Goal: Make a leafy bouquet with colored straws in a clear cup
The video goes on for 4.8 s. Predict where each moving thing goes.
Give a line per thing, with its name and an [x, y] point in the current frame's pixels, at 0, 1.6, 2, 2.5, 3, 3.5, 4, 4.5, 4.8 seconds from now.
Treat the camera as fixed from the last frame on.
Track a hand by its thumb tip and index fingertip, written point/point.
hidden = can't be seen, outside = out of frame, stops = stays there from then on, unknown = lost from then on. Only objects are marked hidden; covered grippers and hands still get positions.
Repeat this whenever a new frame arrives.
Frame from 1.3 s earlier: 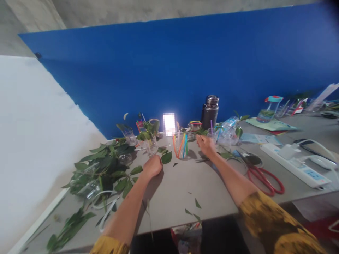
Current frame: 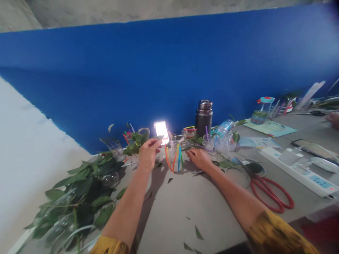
small green leaf cutting: [160, 145] [168, 145] [168, 145] [168, 145] [162, 155] [156, 166] stops
left hand: [164, 141]/[159, 142] [167, 145]/[165, 146] [164, 140]/[162, 143] [166, 141]/[162, 140] [167, 145]/[162, 142] [152, 136]/[156, 142] [128, 150]/[127, 153] [88, 167]/[84, 165] [99, 187]/[102, 183]

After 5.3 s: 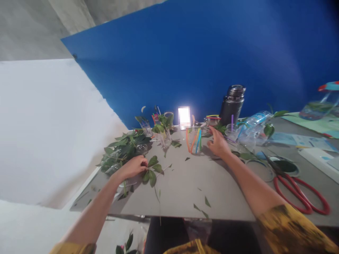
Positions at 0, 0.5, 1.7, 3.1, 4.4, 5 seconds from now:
leafy green sprig: [151, 171] [180, 158] [195, 159] [176, 161] [186, 181] [181, 166]
left hand: [146, 168]/[146, 169] [178, 155]/[175, 156] [190, 161]/[187, 163] [178, 152]/[178, 153] [195, 184]/[191, 186] [195, 166]/[191, 169]
right hand: [209, 142]/[207, 126] [230, 119]/[224, 128] [206, 162]/[200, 160] [197, 159]/[197, 158] [207, 150]/[207, 154] [233, 159]/[232, 158]

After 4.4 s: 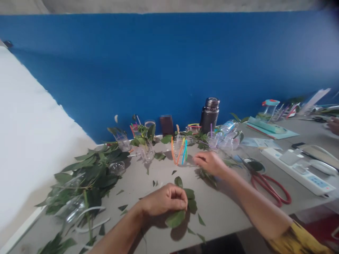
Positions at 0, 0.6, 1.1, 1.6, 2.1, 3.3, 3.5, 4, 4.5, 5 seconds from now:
leafy green sprig: [181, 205] [173, 183] [171, 178] [173, 175] [166, 175] [162, 172] [163, 174] stops
small black-handled scissors: hidden hidden [226, 149] [229, 155] [178, 158] [171, 171] [170, 177] stops
left hand: [189, 204]/[183, 208] [186, 182]/[181, 186] [182, 178]/[177, 179] [177, 174]/[173, 168] [161, 161]/[160, 161] [160, 159]/[155, 168] [159, 159]/[156, 167] [160, 159]/[156, 168] [160, 160]/[157, 168] [155, 159]/[153, 167]
right hand: [194, 160]/[194, 165] [217, 166]/[216, 166] [232, 153]/[227, 153] [225, 150]/[223, 153] [174, 164]/[174, 168] [166, 178]/[171, 179] [165, 183]/[172, 187] [164, 187]/[173, 191] [163, 185]/[174, 192] [167, 185]/[173, 195]

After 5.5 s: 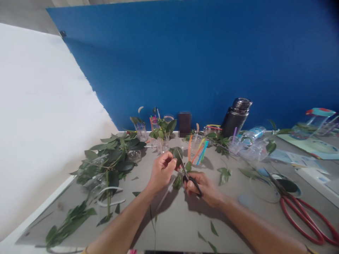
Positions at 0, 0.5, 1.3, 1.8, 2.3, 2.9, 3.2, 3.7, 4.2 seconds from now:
small black-handled scissors: [187, 177] [187, 176] [186, 178] [190, 174] [199, 166] [190, 176] [198, 165] [201, 152] hidden
left hand: [178, 159]/[174, 166] [181, 162]/[177, 166] [180, 165]/[179, 167] [177, 156]/[174, 163] [192, 173]/[186, 173] [177, 154]/[172, 159] [183, 151]/[176, 155] [184, 149]/[183, 152] [182, 155]/[179, 152]
right hand: [184, 182]/[188, 193] [180, 184]/[190, 191] [177, 188]/[189, 192] [180, 183]/[186, 181] [189, 171]/[193, 168] [183, 184]/[187, 183] [190, 170]/[192, 169] [189, 159]/[191, 157] unknown

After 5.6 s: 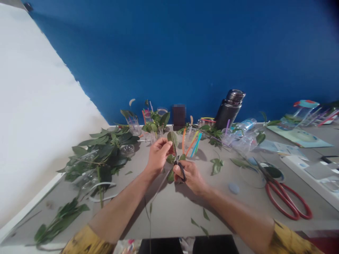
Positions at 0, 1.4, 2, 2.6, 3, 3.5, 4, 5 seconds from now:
leafy green sprig: [173, 160] [173, 161] [172, 162] [173, 161] [172, 162] [172, 163] [172, 163] [172, 169]
left hand: [176, 141]/[169, 146] [175, 147]/[171, 149] [173, 152]/[170, 152] [176, 149]/[171, 150] [172, 152]/[168, 153] [172, 153]/[167, 153] [170, 152]/[168, 154] [176, 159]/[176, 154]
right hand: [171, 166]/[177, 179] [172, 164]/[178, 175] [171, 166]/[179, 175] [170, 166]/[179, 174] [172, 165]/[178, 175] [170, 168]/[178, 176] [170, 168]/[179, 176] [173, 164]/[182, 173]

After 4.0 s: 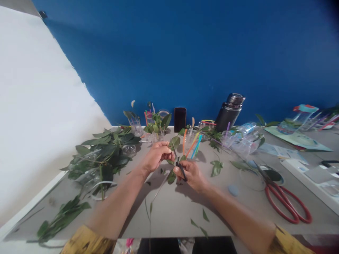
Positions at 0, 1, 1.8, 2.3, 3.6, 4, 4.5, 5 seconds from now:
leafy green sprig: [173, 164] [172, 169] [173, 166] [173, 168] [180, 165] stops
small black-handled scissors: [179, 164] [182, 161] [180, 164] [185, 158] [212, 139] stops
single trimmed green leaf: hidden hidden [174, 138] [164, 132] [194, 126] [190, 124] [193, 126] [194, 127]
left hand: [171, 153]/[169, 154] [176, 160]/[177, 155] [178, 146]/[172, 149] [173, 140]/[169, 139] [200, 134]/[193, 129] [196, 131]/[190, 133] [196, 132]/[187, 136] [196, 133]/[189, 138]
right hand: [171, 168]/[180, 176] [173, 164]/[182, 173] [173, 166]/[181, 171] [175, 164]/[180, 166] [204, 140]/[204, 146] stops

